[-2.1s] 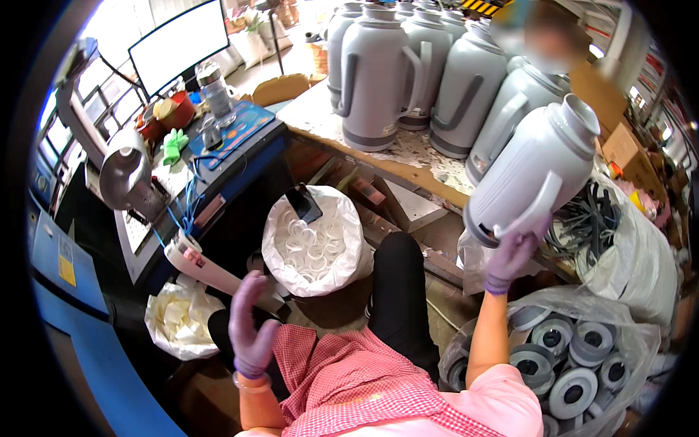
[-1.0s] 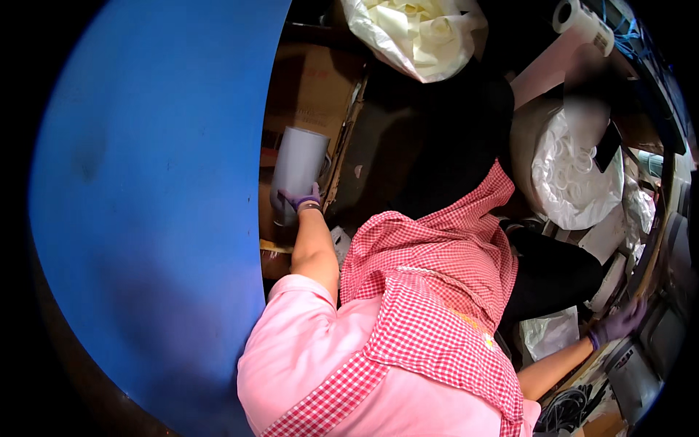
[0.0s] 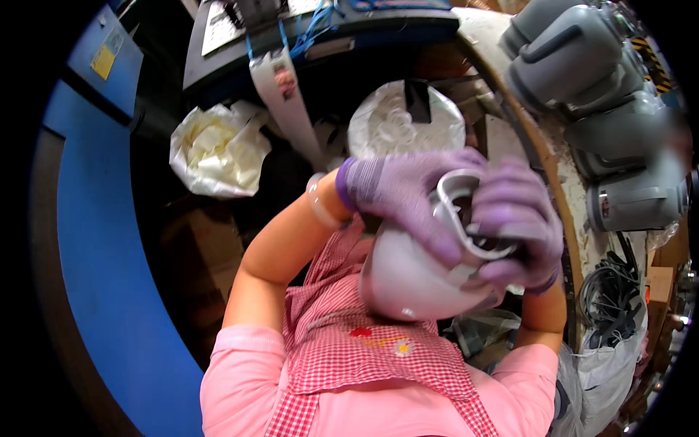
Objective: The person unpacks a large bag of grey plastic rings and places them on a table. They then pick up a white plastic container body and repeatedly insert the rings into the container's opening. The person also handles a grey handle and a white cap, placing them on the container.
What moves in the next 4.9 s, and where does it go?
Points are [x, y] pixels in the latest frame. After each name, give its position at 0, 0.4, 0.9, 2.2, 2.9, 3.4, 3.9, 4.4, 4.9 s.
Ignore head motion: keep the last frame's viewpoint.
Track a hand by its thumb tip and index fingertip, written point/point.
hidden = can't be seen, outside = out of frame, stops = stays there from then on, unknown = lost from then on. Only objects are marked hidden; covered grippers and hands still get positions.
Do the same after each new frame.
light grey thermos shell: [426, 257] [435, 268] [379, 203] [378, 197] [403, 170] [369, 178] [363, 184] [369, 180] [363, 180]
small printed sticker label: hidden hidden hidden hidden hidden [289, 79] [374, 146] [433, 122] [429, 121]
pale plastic piece with long prongs: [488, 243] [497, 253] [617, 114] hidden hidden hidden hidden hidden hidden
left hand: [449, 268]/[500, 194] [475, 281]/[506, 224] [380, 200]/[390, 134] [415, 220]/[403, 162] [341, 241]/[285, 162] [353, 251]/[314, 211] [343, 254]/[306, 215] [339, 267]/[293, 226] [332, 268]/[285, 231]
right hand: [468, 276]/[483, 199] [478, 267]/[489, 254] [597, 91]/[609, 63] [404, 214]/[397, 204] [524, 153]/[499, 138] [295, 71]/[291, 61] [395, 144]/[394, 137] [462, 132]/[460, 139] [456, 142]/[466, 149]

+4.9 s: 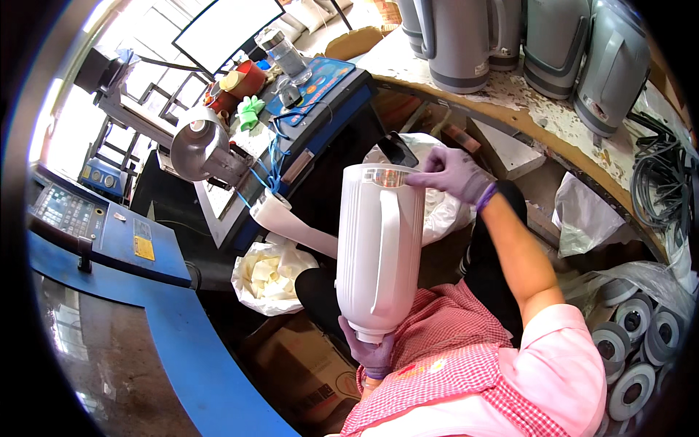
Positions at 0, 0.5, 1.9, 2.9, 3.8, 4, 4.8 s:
light grey thermos shell: [379, 249] [359, 247] [236, 289] [397, 267] [380, 307] [381, 303] [410, 316]
dark grey U-shaped carrying handle: hidden hidden hidden hidden [406, 117] [379, 192] [361, 214]
left hand: [391, 328]/[338, 316] [308, 325]/[288, 299] [294, 329]/[262, 317] [365, 288]/[337, 237] [379, 345]/[329, 313] [388, 354]/[336, 326] [430, 366]/[385, 354]
right hand: [418, 177]/[433, 174] [426, 145]/[400, 119] [242, 193]/[243, 162] [650, 199]/[651, 184] [443, 180]/[411, 186] [424, 189]/[412, 201] [410, 210]/[398, 223]

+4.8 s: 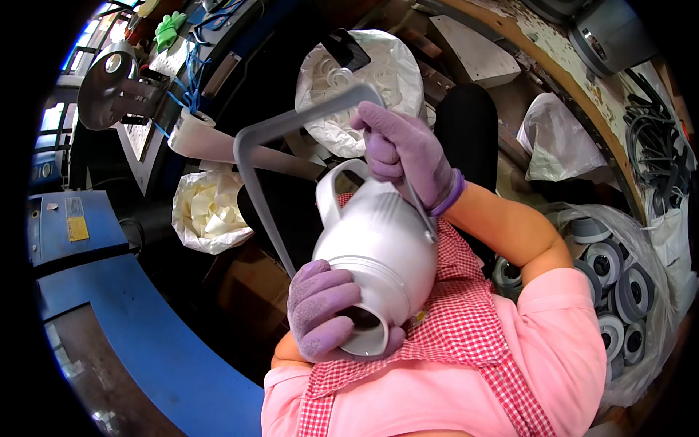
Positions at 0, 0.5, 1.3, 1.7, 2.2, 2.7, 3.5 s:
light grey thermos shell: [377, 257] [420, 261] [419, 261] [422, 261] [422, 263] [402, 173] [323, 185]
dark grey U-shaped carrying handle: [300, 116] [400, 116] [400, 115] [402, 117] [418, 108] [271, 293] [170, 149]
left hand: [406, 320]/[350, 316] [363, 223]/[381, 199] [368, 230]/[388, 199] [377, 239]/[393, 200] [359, 210]/[399, 211] [401, 249]/[348, 158] [228, 184]/[219, 156]
right hand: [369, 108]/[352, 125] [480, 176]/[464, 135] [489, 194]/[468, 156] [491, 191]/[468, 153] [512, 182]/[478, 158] [440, 248]/[433, 181] [525, 255]/[536, 235]

